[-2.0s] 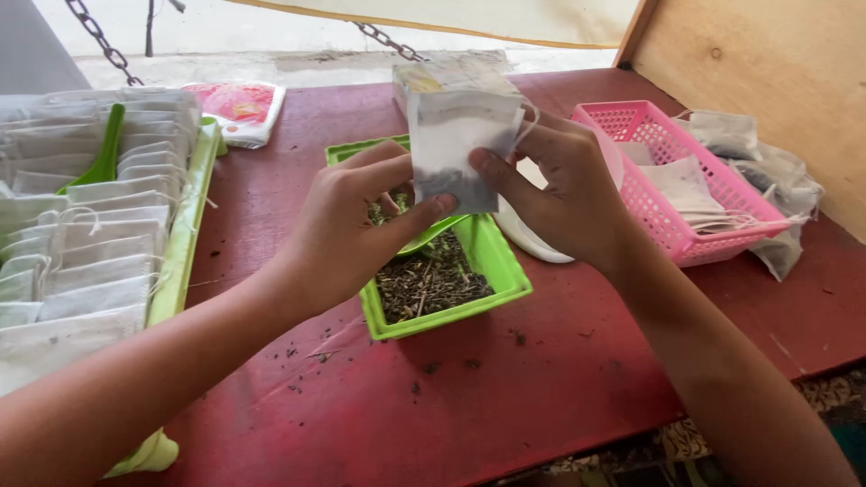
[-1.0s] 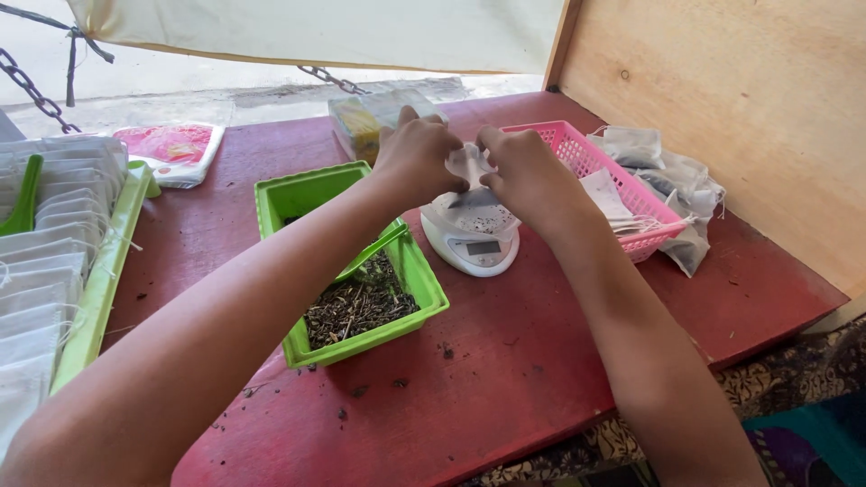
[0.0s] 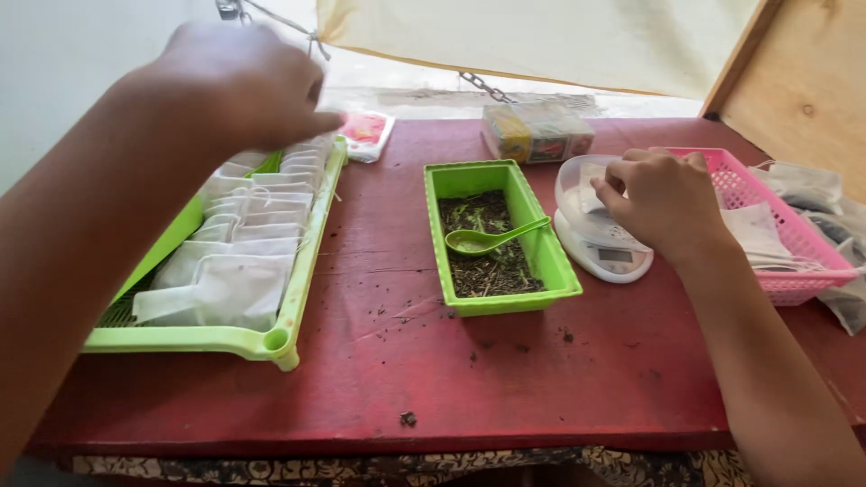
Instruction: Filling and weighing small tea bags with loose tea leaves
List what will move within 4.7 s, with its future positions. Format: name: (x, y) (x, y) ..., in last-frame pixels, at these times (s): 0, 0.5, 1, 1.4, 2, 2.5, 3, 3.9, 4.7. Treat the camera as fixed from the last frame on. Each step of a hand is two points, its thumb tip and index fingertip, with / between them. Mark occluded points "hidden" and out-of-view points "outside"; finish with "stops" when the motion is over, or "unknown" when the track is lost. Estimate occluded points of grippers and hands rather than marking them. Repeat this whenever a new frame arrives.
green rectangular tub of tea leaves: (165, 243) (126, 235) (189, 192) (322, 222) (367, 243) (374, 241) stops
left hand: (346, 117)/(291, 119) (110, 282)/(82, 270) (179, 243)/(166, 218) (371, 226)/(359, 241) (431, 261)/(422, 261) (425, 219)/(408, 224) (309, 154)/(305, 140) (676, 167)/(673, 162) (742, 203)/(731, 202)
right hand: (596, 183)/(616, 192) (566, 180)/(580, 188) (583, 177)/(595, 189) (578, 176)/(594, 194) (565, 188)/(578, 200) (534, 230)/(540, 222) (531, 221)/(541, 222) (738, 200)/(710, 188) (724, 227)/(728, 217)

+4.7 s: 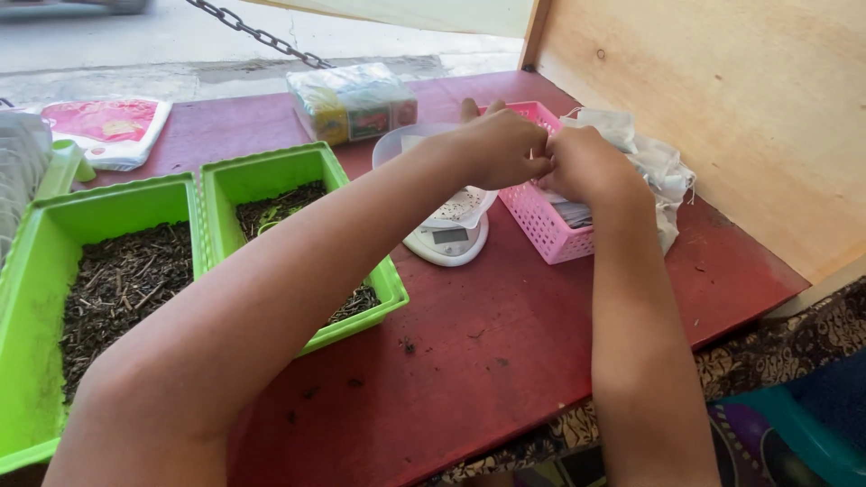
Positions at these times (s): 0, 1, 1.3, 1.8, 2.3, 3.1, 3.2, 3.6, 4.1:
white drawstring tea bag: (456, 210) (438, 179) (434, 171) (244, 122) outside outside outside outside outside
left hand: (548, 165)/(540, 163) (429, 164)/(429, 146) (441, 141)/(435, 140) (295, 138)/(252, 51) outside outside outside outside outside
right hand: (542, 187)/(544, 175) (520, 124)/(521, 127) (492, 108)/(497, 107) (326, 134)/(328, 117) outside outside outside outside (124, 50)/(118, 38)

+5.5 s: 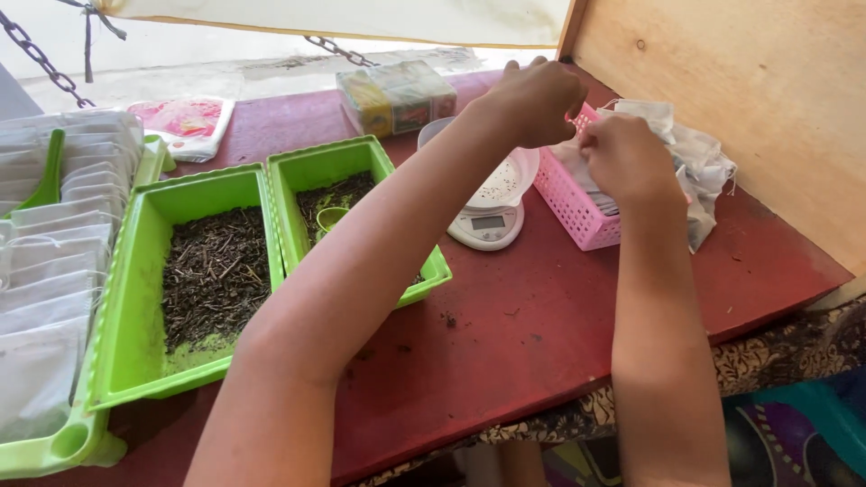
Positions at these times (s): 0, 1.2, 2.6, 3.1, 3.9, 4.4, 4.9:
white drawstring tea bag: hidden (333, 157) (317, 198) (323, 188) (309, 198) (304, 195) (311, 200)
left hand: (569, 127)/(568, 121) (296, 148)/(288, 168) (292, 192)/(295, 205) (290, 182)/(292, 136) (332, 254)/(308, 141) (321, 249)/(292, 132) (312, 236)/(308, 138)
right hand: (596, 148)/(580, 160) (360, 158)/(357, 151) (350, 198)/(359, 183) (367, 177)/(354, 171) (340, 210)/(336, 195) (342, 211)/(331, 195) (329, 227)/(321, 207)

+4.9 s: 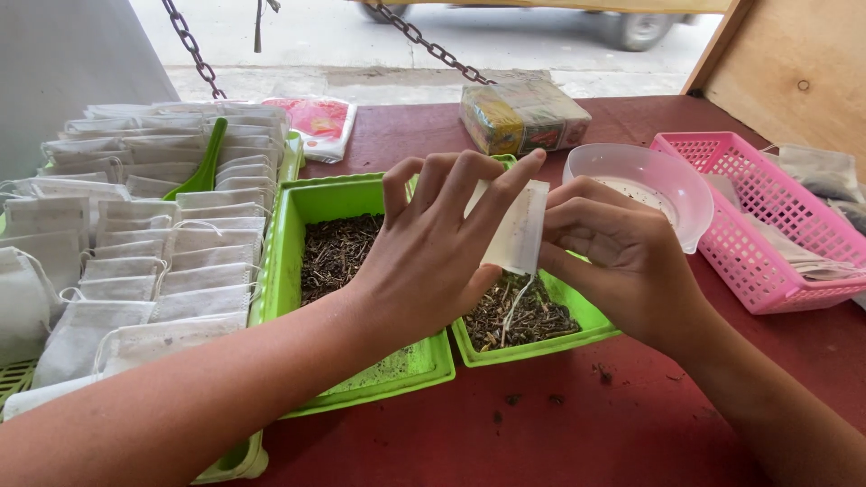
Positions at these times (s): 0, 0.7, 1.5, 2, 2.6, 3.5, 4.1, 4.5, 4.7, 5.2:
white drawstring tea bag: (507, 223) (506, 228) (474, 202) (478, 205) (479, 201) (482, 205) (481, 207) (478, 204) (466, 201) (452, 199)
green plastic spoon: (535, 258) (535, 258) (524, 216) (521, 203) (519, 232) (533, 261) (527, 295) (525, 294) (524, 293) (522, 271)
left hand: (483, 260)/(532, 158) (502, 258)/(512, 194) (481, 234)/(474, 175) (484, 235)/(479, 178) (485, 233)/(479, 174) (487, 235)/(483, 174) (484, 235)/(482, 177) (485, 232)/(477, 175) (477, 225)/(467, 175) (464, 218)/(454, 181)
right hand: (526, 256)/(520, 234) (538, 232)/(530, 220) (543, 228)/(551, 221) (551, 212)/(530, 189) (539, 242)/(524, 233) (582, 221)/(560, 240) (564, 254)/(547, 272) (555, 240)/(541, 261) (556, 237)/(538, 260) (569, 215)/(550, 237)

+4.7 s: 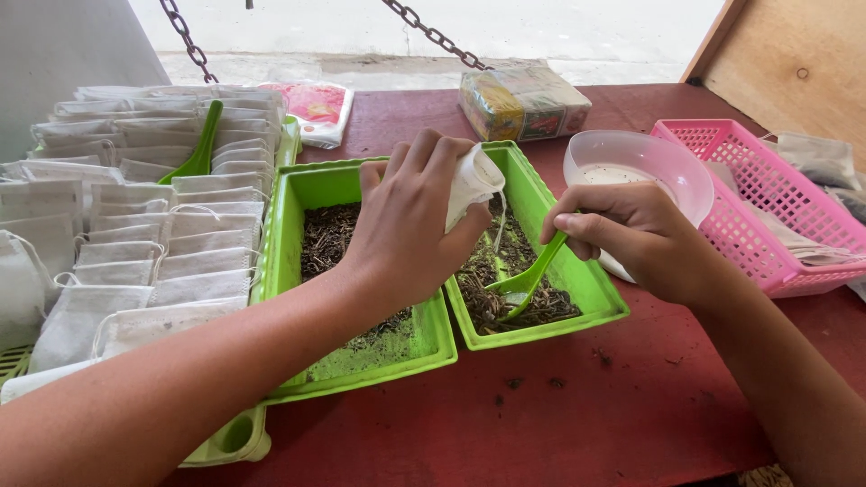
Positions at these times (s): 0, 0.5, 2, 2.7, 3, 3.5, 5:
white drawstring tea bag: (472, 184) (457, 182) (467, 204) (462, 197) (459, 190) (439, 167) (438, 161)
green plastic spoon: (530, 276) (528, 254) (539, 182) (521, 166) (565, 109) (534, 160) (501, 260)
left hand: (483, 208)/(473, 158) (469, 202)/(459, 164) (499, 234)/(480, 186) (506, 217)/(490, 163) (493, 199)/(492, 156) (488, 171)/(464, 133) (434, 135)/(433, 145)
right hand: (562, 220)/(543, 244) (576, 198)/(555, 221) (598, 171)/(578, 161) (586, 170)/(586, 136) (647, 123)/(658, 90) (606, 148)/(602, 124) (546, 222)/(528, 222)

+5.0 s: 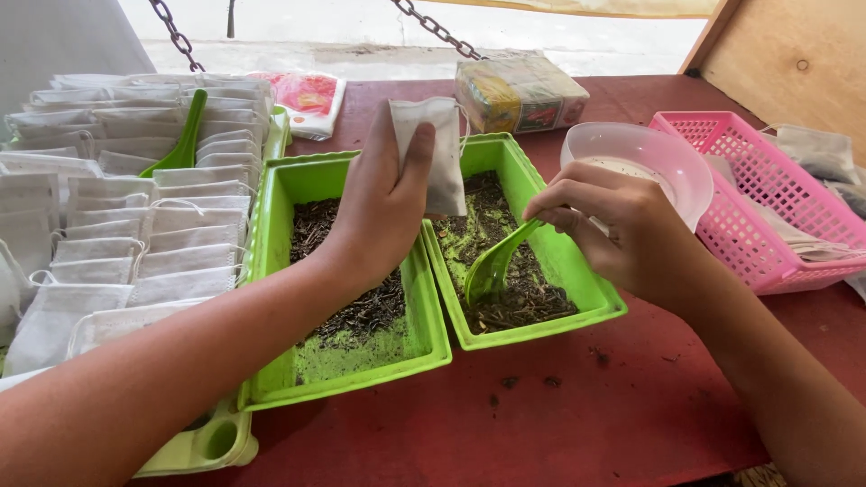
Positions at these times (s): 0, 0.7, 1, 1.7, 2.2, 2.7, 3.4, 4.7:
white drawstring tea bag: (433, 156) (440, 140) (468, 137) (485, 172) (495, 205) (495, 205) (493, 183) (478, 177)
green plastic spoon: (499, 258) (521, 275) (528, 264) (617, 189) (607, 182) (583, 164) (553, 143) (504, 254)
left hand: (429, 128)/(428, 138) (455, 187)/(445, 119) (470, 193)/(447, 129) (444, 198)/(461, 162) (443, 220)/(456, 214) (458, 229)/(476, 207) (502, 232)/(496, 180) (513, 230)/(464, 235)
right hand: (546, 219)/(527, 219) (550, 224)/(538, 240) (566, 207)/(554, 227) (690, 131)/(661, 143) (687, 129)/(654, 144) (657, 125)/(631, 140) (605, 138)/(618, 123) (536, 240)/(535, 213)

